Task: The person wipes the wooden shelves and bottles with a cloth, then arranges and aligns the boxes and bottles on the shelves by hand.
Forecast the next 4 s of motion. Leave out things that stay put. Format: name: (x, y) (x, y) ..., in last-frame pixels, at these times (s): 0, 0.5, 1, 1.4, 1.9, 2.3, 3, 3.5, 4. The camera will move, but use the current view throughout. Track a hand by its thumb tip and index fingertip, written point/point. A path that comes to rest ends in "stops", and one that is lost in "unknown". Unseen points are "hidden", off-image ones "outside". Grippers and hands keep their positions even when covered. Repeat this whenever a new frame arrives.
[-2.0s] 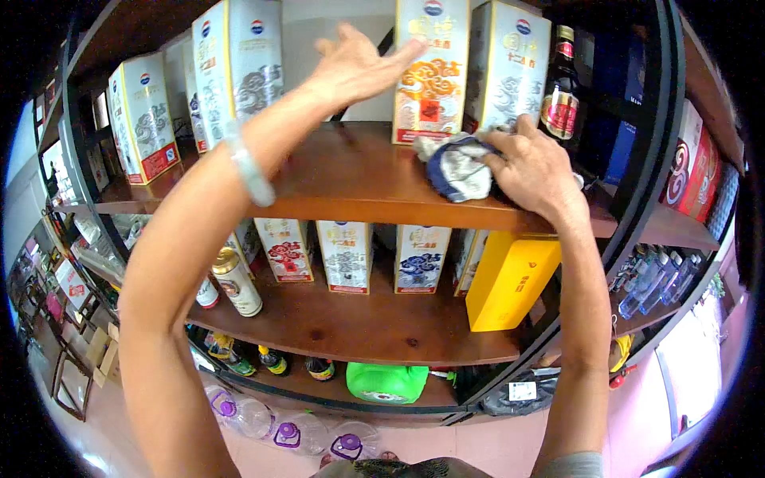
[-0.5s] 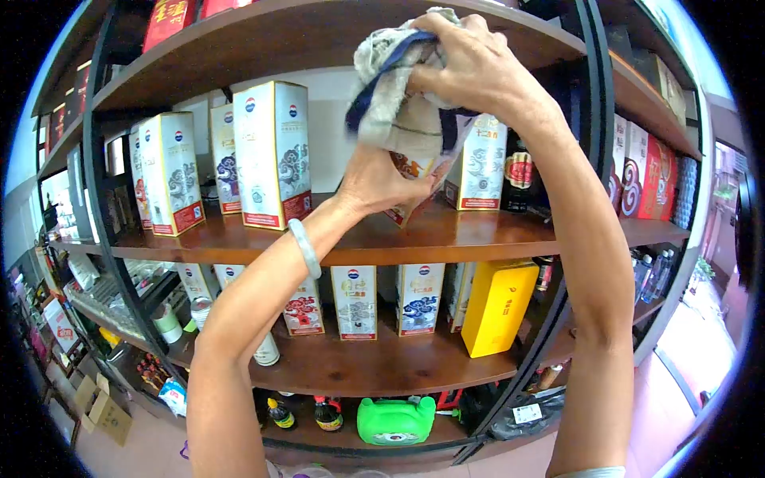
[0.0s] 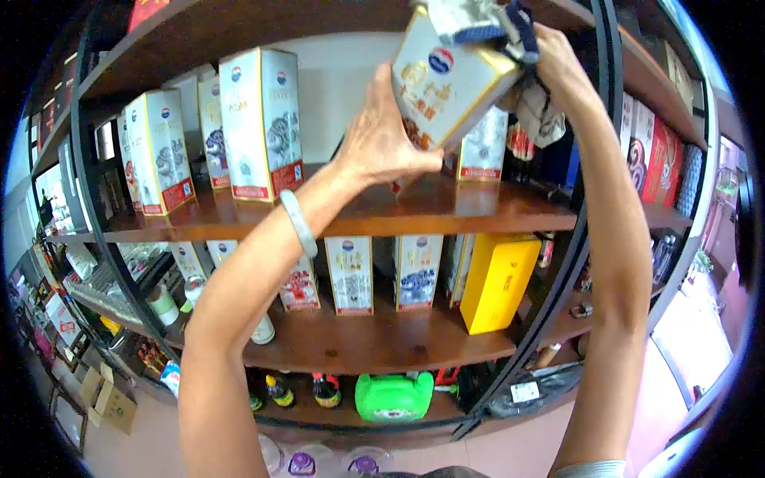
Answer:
grey and navy cleaning cloth: (508, 42) (392, 175) (388, 167) (401, 164) (443, 187) (503, 173) (475, 177) (487, 158) (525, 27)
white liquor box with orange cloud pattern: (445, 96) (332, 118) (323, 149) (321, 144) (327, 121) (324, 106) stops
white liquor box with silver cloud pattern: (482, 146) (482, 146) (482, 146) (482, 146) (482, 146) (482, 146) (520, 118) (504, 112) (523, 114)
left hand: (435, 150)/(389, 60) (359, 128)/(286, 71) (349, 125)/(296, 96) (348, 126)/(280, 105) (359, 126)/(288, 93) (425, 126)/(413, 77) (492, 127)/(459, 121) (480, 129)/(449, 110) (499, 158)/(464, 82)
right hand: (512, 32)/(508, 34) (410, 161)/(410, 132) (386, 160)/(376, 147) (400, 155)/(401, 149) (460, 172)/(455, 156) (539, 123)/(548, 123) (498, 193)/(489, 160) (511, 173)/(510, 147) (548, 38)/(555, 16)

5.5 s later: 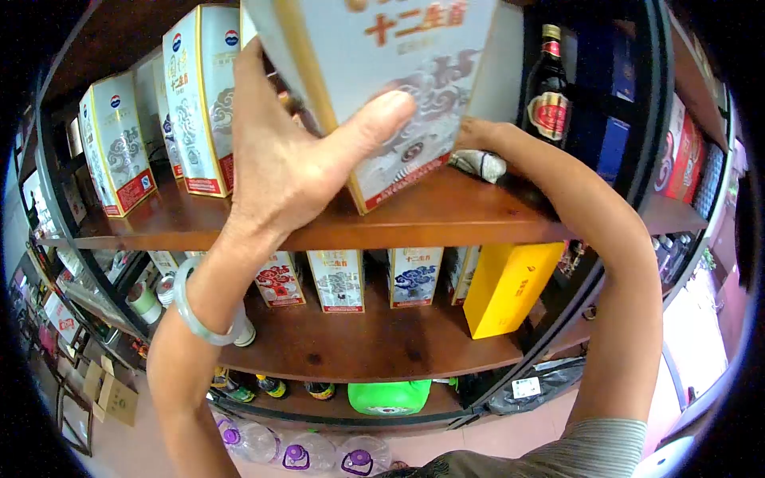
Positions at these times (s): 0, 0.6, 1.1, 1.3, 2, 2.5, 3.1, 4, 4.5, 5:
grey and navy cleaning cloth: (478, 163) (476, 159) (476, 170) (482, 179) (466, 190) (485, 176) (513, 166) (524, 144) (568, 168) (542, 156)
white liquor box with silver cloud pattern: (382, 90) (408, 75) (404, 74) (402, 76) (394, 71) stops
dark glass bottle with red label: (547, 102) (547, 102) (547, 102) (547, 102) (544, 103) (526, 76) (487, 90) (472, 107) stops
left hand: (400, 113)/(319, 42) (440, 83)/(355, 64) (457, 94)/(385, 85) (437, 93)/(380, 88) (556, 103)/(537, 94) (546, 73)/(514, 60) (516, 77)/(486, 58) (495, 96)/(463, 81) (503, 96)/(443, 69) (496, 96)/(461, 83)
right hand: (415, 140)/(406, 123) (477, 147)/(467, 126) (488, 162)/(485, 134) (523, 164)/(512, 154) (508, 170)/(499, 160) (507, 168)/(496, 138) (491, 149)/(484, 130) (516, 141)/(527, 138) (564, 162)/(575, 156) (520, 149)/(517, 131)

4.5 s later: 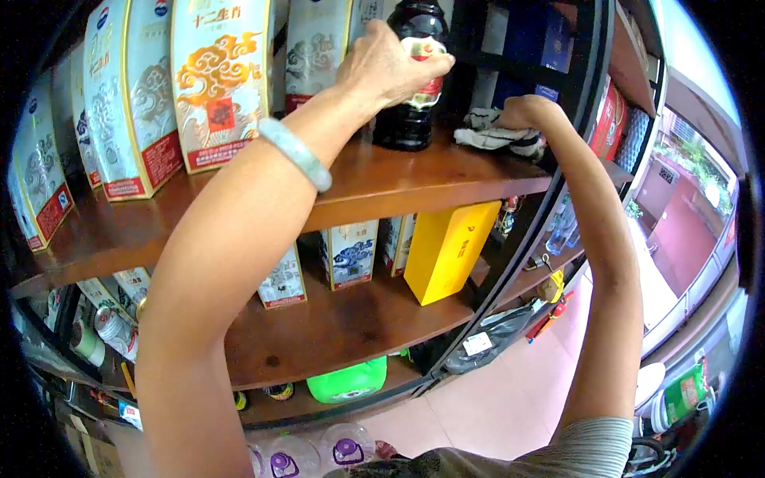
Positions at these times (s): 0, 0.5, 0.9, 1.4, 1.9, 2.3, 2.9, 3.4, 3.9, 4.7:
grey and navy cleaning cloth: (496, 133) (467, 121) (467, 101) (522, 70) (473, 64) (475, 72) (465, 116) (478, 119) (490, 142) (499, 172)
left hand: (447, 65)/(381, 39) (438, 65)/(401, 53) (446, 65)/(387, 46) (446, 65)/(380, 46) (438, 63)/(401, 55) (433, 64)/(405, 55) (449, 60)/(425, 62) (446, 62)/(424, 55) (447, 69)/(411, 61) (455, 68)/(422, 63)
right hand: (496, 127)/(505, 121) (448, 117)/(443, 100) (464, 67)/(459, 54) (520, 40)/(525, 43) (459, 38)/(463, 31) (465, 54)/(465, 31) (452, 107)/(445, 95) (487, 117)/(492, 118) (495, 143)/(492, 117) (509, 219)/(510, 216)

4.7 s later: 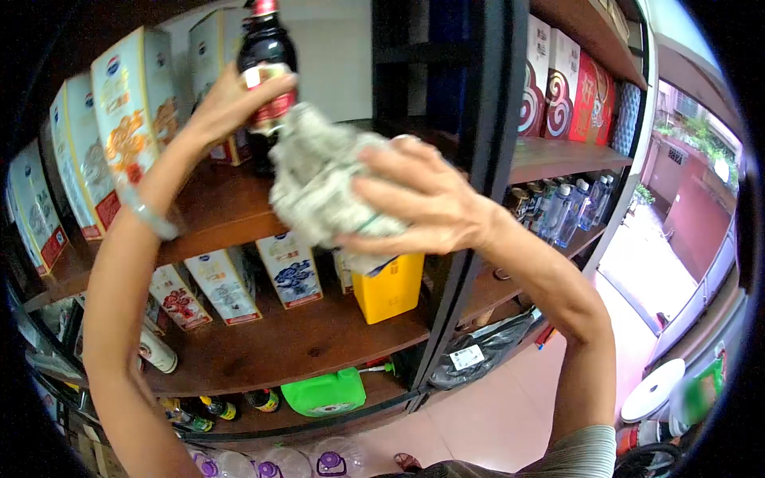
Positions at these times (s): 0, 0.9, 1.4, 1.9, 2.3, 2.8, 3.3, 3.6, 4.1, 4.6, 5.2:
grey and navy cleaning cloth: (335, 185) (474, 263) (547, 143) (562, 151) stops
dark glass bottle with red label: (269, 93) (274, 99) (276, 98) (277, 101) (275, 114) (303, 104) (383, 85) stops
thin black pen refill: hidden (431, 152) (431, 152) (431, 152) (432, 148) (433, 143) (436, 142) (447, 139) (496, 132) (485, 135) (439, 153)
left hand: (294, 82)/(277, 87) (292, 83)/(277, 94) (290, 79)/(274, 95) (287, 76)/(270, 92) (294, 79)/(282, 96) (331, 74)/(301, 96) (416, 71)/(372, 90) (412, 74)/(372, 86) (407, 75)/(372, 88) (411, 73)/(379, 85) (404, 76)/(380, 86)
right hand: (377, 236)/(353, 235) (504, 299)/(483, 281) (551, 134)/(552, 109) (474, 167)/(470, 156) (444, 153)/(451, 150) (474, 175)/(466, 161) (481, 170)/(472, 156) (474, 155)/(469, 139) (555, 127)/(539, 118) (534, 136)/(530, 130) (463, 171)/(460, 156)

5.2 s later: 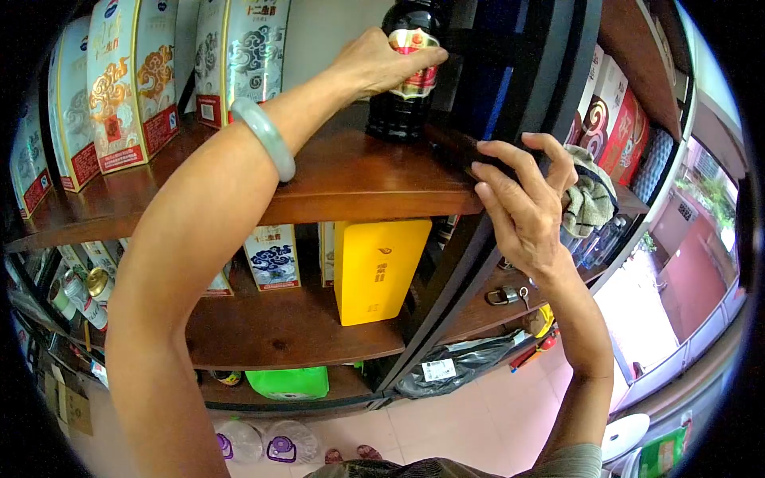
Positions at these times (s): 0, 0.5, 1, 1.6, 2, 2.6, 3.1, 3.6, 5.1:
white liquor box with silver cloud pattern: (241, 54) (241, 54) (241, 54) (241, 54) (243, 43) (244, 29) (257, 39) (261, 36) (285, 42)
left hand: (437, 61)/(406, 68) (427, 79)/(416, 63) (434, 81)/(401, 69) (443, 76)/(425, 69) (283, 24)/(235, 4) (270, 106)/(248, 97) (245, 75)/(224, 75) (295, 80)/(211, 45) (266, 75)/(265, 63)
right hand: (485, 190)/(486, 172) (523, 162)/(555, 106) (539, 129)/(587, 88) (548, 128)/(580, 87) (549, 131)/(580, 89) unknown

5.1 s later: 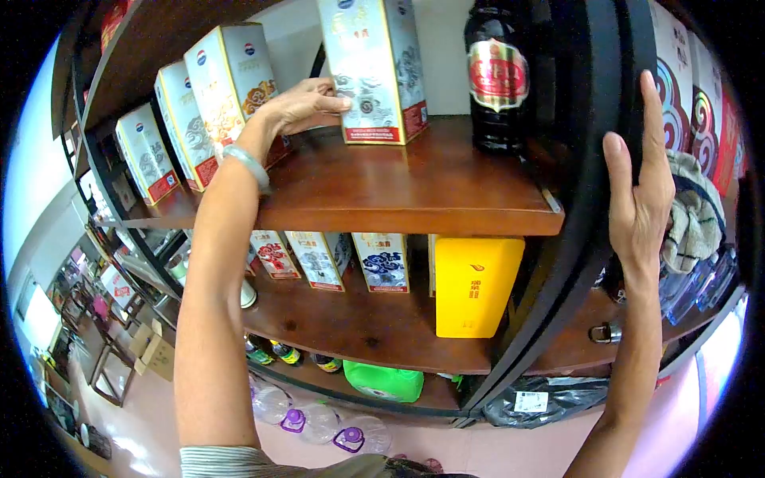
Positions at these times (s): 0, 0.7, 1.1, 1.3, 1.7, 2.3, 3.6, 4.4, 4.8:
white liquor box with silver cloud pattern: (375, 66) (372, 69) (347, 68) (346, 69) (345, 68) (346, 66) (373, 61) (381, 62) (399, 64)
left hand: (354, 100)/(358, 88) (371, 97)/(332, 67) (320, 107)/(314, 106) (316, 107)/(304, 99) (320, 108)/(311, 99) (355, 93)/(302, 78) (364, 96)/(345, 71) (376, 100)/(370, 92) (396, 94)/(393, 85)

